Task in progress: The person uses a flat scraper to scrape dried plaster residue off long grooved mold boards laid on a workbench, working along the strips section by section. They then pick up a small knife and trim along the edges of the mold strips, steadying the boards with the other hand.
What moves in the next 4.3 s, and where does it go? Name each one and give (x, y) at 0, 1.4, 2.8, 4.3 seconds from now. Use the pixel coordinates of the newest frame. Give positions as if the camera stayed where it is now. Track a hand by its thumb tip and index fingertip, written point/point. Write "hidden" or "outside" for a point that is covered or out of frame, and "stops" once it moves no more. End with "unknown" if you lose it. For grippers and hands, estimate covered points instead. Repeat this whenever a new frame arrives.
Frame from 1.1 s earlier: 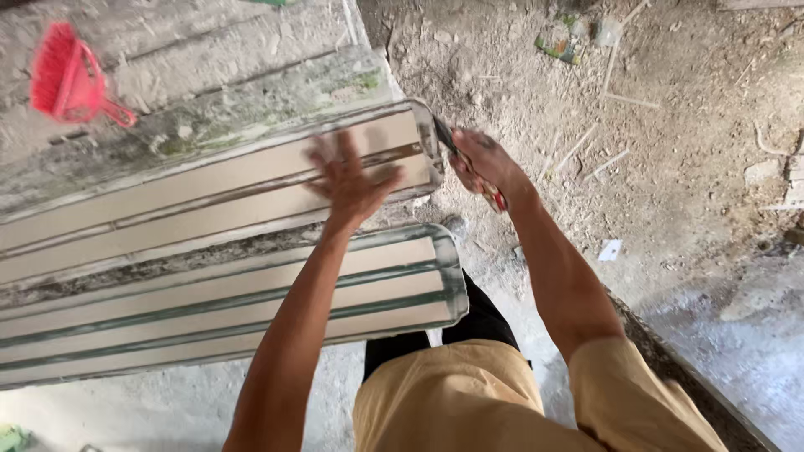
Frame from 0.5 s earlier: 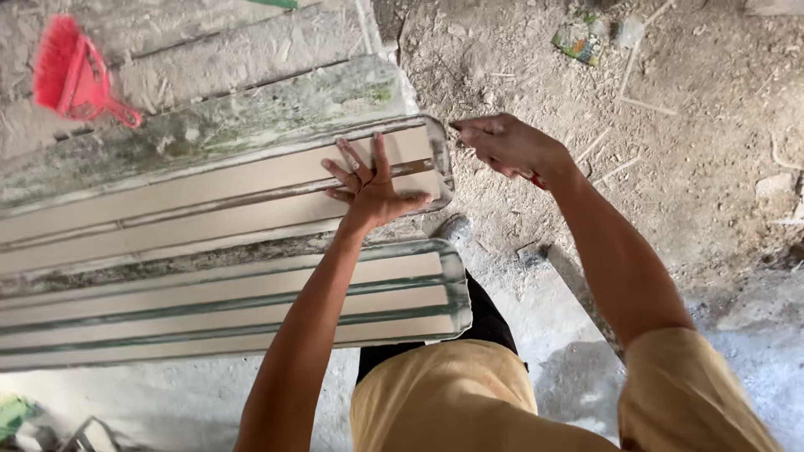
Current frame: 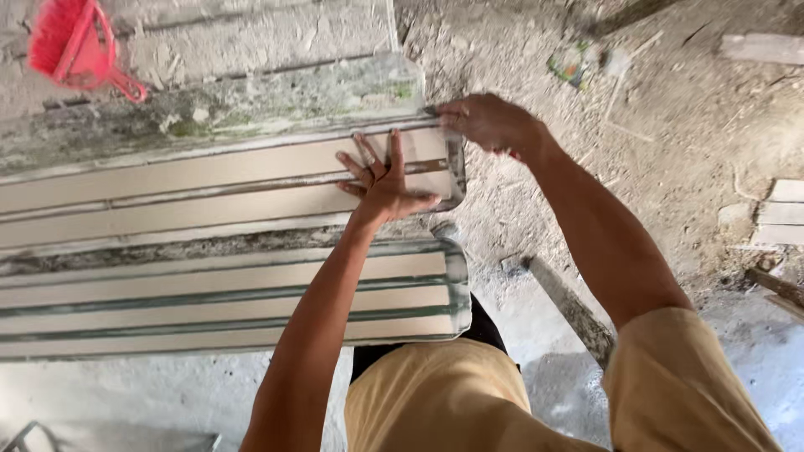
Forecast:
small knife with red handle: (475, 134) (454, 246) (479, 168) (376, 194)
left hand: (449, 199)/(394, 122) (431, 215)/(400, 119) (428, 212)/(396, 121) (318, 189)/(277, 146)
right hand: (430, 119)/(429, 104) (429, 205)/(448, 178) (452, 105)/(454, 100) (346, 213)/(320, 202)

